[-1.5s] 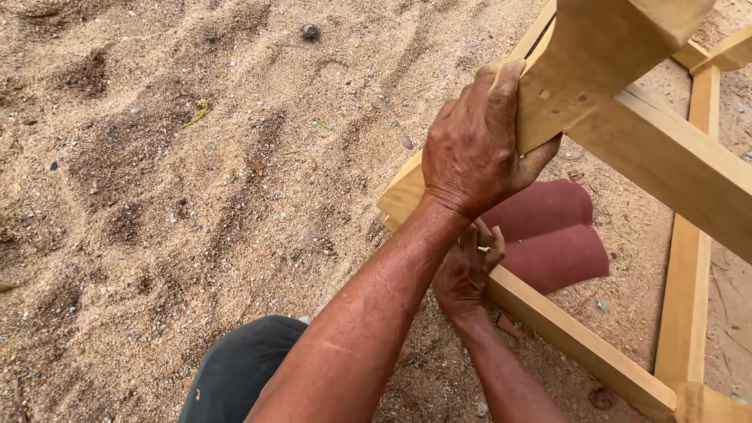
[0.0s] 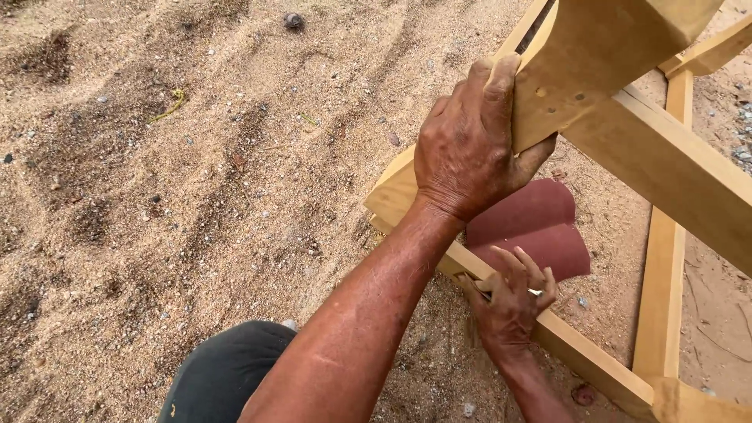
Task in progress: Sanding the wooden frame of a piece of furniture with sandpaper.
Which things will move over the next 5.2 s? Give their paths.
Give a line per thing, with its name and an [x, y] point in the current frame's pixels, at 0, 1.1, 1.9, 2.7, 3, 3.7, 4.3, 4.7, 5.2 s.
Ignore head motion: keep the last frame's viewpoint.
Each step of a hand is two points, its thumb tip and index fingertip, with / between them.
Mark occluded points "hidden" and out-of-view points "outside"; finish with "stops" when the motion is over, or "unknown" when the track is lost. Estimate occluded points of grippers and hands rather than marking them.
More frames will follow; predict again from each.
small folded piece of red sandpaper: [484, 291] [467, 279] [459, 280] [453, 274] [480, 292] [483, 289] [492, 299] [550, 349] [530, 338]
left hand: [557, 139]/[505, 59] [551, 132]/[503, 56] [552, 134]/[504, 59] [556, 139]/[507, 60] [556, 144]/[509, 67] [558, 146]/[513, 70] [552, 145]/[522, 85] [550, 146]/[527, 91] [543, 146]/[518, 91]
right hand: [459, 284]/[485, 290] [442, 269]/[464, 275] [443, 272]/[457, 262] [430, 263]/[451, 271] [459, 278]/[482, 287] [462, 282]/[483, 286] [475, 295]/[500, 300] [524, 340]/[556, 337] [517, 337]/[547, 331]

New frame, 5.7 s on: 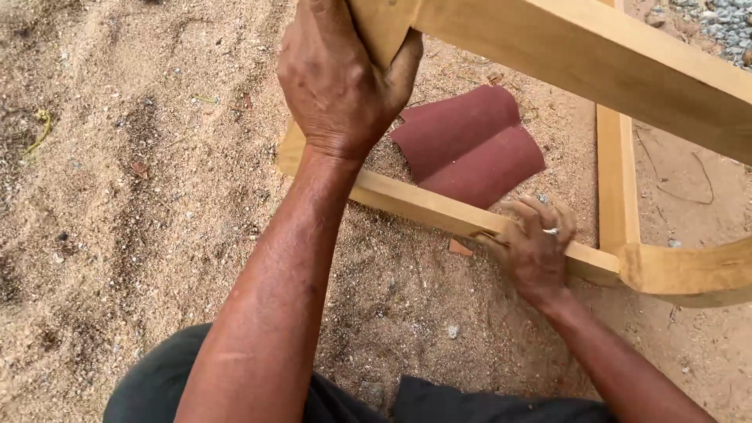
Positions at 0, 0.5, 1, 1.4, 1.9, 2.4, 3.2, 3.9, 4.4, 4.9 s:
small folded piece of red sandpaper: [488, 239] [451, 225] [426, 213] [426, 211] [451, 222] [473, 227] [483, 231] [554, 259] [463, 227] [409, 212]
right hand: [476, 245]/[504, 242] [437, 228]/[465, 201] [419, 212]/[430, 202] [423, 208]/[431, 214] [445, 217]/[456, 222] [469, 224]/[477, 229] [481, 231]/[487, 228] [544, 256]/[551, 252] [463, 229]/[473, 227] [413, 211]/[418, 204]

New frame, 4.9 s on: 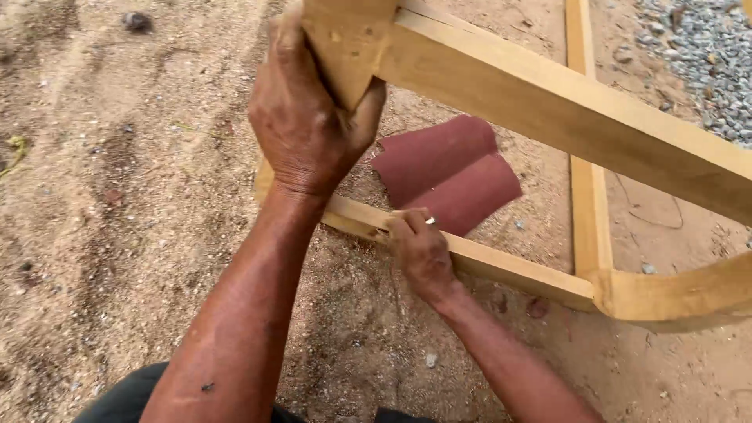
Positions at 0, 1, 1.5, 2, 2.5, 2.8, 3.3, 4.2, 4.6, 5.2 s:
small folded piece of red sandpaper: [383, 234] [429, 255] [447, 267] [467, 270] [483, 276] [416, 254] [367, 237] [479, 266] [510, 280] [519, 285]
left hand: [368, 69]/[295, 11] [364, 82]/[314, 17] [368, 73]/[303, 16] [372, 65]/[284, 11] [361, 61]/[272, 4] [364, 70]/[287, 9] [372, 72]/[275, 5] [364, 62]/[271, 9] [358, 63]/[294, 26] [364, 67]/[282, 13]
right hand: [387, 233]/[392, 227] [425, 256]/[445, 258] [435, 261]/[453, 264] [458, 269]/[478, 269] [471, 277]/[496, 277] [406, 253]/[430, 253] [370, 235]/[386, 235] [463, 275]/[491, 264] [490, 282]/[514, 275] [497, 289]/[527, 274]

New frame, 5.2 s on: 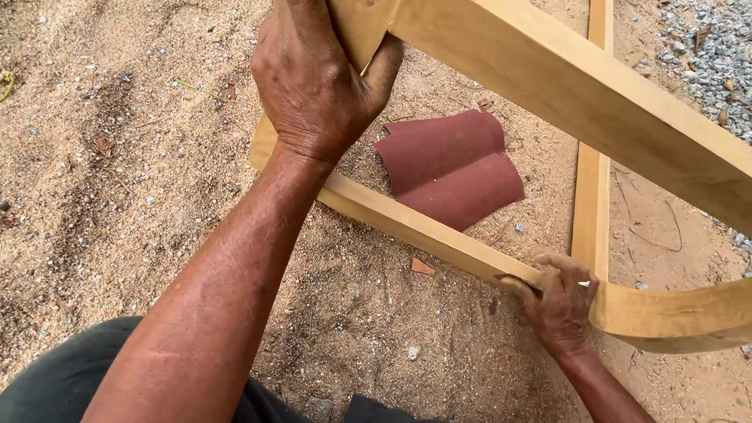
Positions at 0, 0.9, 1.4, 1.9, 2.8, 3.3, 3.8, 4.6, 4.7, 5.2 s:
small folded piece of red sandpaper: [522, 284] [357, 202] [593, 300] [567, 280] [623, 278] [652, 294] [609, 279] [602, 275] [604, 276] [625, 284]
left hand: [393, 34]/outside [411, 45]/outside [422, 44]/outside [410, 174]/[385, 158] [426, 191]/[360, 207] [570, 280]/[505, 285] [398, 221]/[375, 216] [373, 206]/[334, 198] [392, 229]/[357, 212] [399, 247]/[361, 228]
right hand: [498, 286]/[531, 274] [338, 205]/[357, 190] [576, 301]/[609, 308] [591, 272]/[590, 271] [651, 277]/[649, 271] [685, 296]/[682, 290] [637, 280]/[630, 271] [627, 273]/[625, 270] [629, 274]/[627, 273] [657, 284]/[649, 275]

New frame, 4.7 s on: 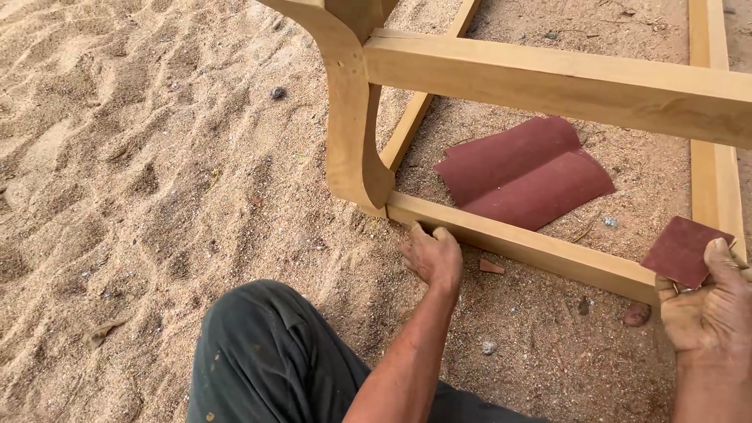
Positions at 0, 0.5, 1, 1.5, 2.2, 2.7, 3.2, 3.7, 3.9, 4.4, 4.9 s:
small folded piece of red sandpaper: [686, 253] [700, 254] [708, 251] [678, 257] [600, 300] [566, 281] [536, 222] [545, 219] [560, 228] [590, 205] [585, 265]
left hand: [435, 235]/[406, 225] [422, 241]/[396, 232] [549, 213]/[496, 253] [608, 331]/[587, 322] [563, 316]/[557, 306] [544, 273]/[538, 274] [525, 234]/[517, 231] [541, 200]/[536, 189] [552, 214]/[561, 217] [572, 201]/[574, 199] [565, 245]/[572, 246]
right hand: [716, 244]/[722, 245] [737, 245]/[742, 240] [751, 245]/[744, 238] [720, 257]/[731, 253] [698, 302]/[632, 290] [587, 281]/[589, 266] [645, 298]/[642, 290] [617, 293]/[618, 283] [615, 287]/[614, 277] [618, 280]/[619, 269] [640, 283]/[617, 264]

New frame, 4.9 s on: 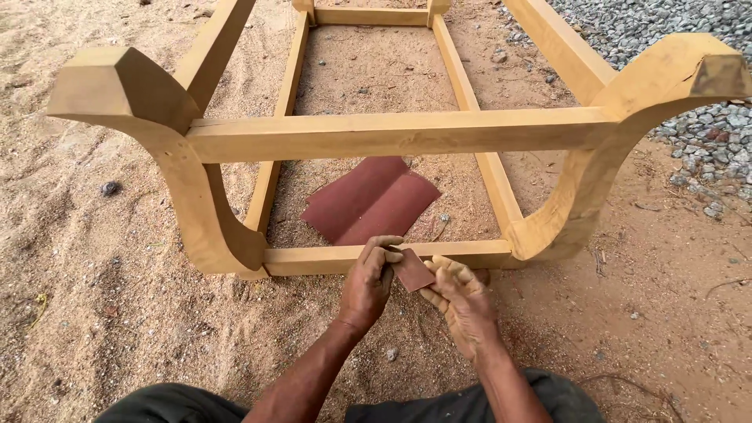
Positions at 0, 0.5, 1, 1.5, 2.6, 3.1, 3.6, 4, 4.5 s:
small folded piece of red sandpaper: [412, 270] [412, 273] [410, 283] [416, 285] [405, 275] [395, 293] [394, 287] [389, 297] [384, 323]
left hand: [395, 259]/[399, 259] [422, 309]/[392, 257] [421, 308]/[400, 251] [431, 313]/[396, 257] [403, 290]/[395, 255] [388, 300]/[381, 295] [391, 306]/[371, 288] [376, 297]/[378, 293] [376, 300]/[365, 286]
right hand: [447, 271]/[434, 262] [425, 287]/[431, 263] [434, 289]/[427, 284] [440, 282]/[436, 284] [433, 286]/[427, 273] [420, 290]/[412, 275] [405, 296]/[401, 276] [402, 294]/[395, 284] [391, 306]/[389, 306]

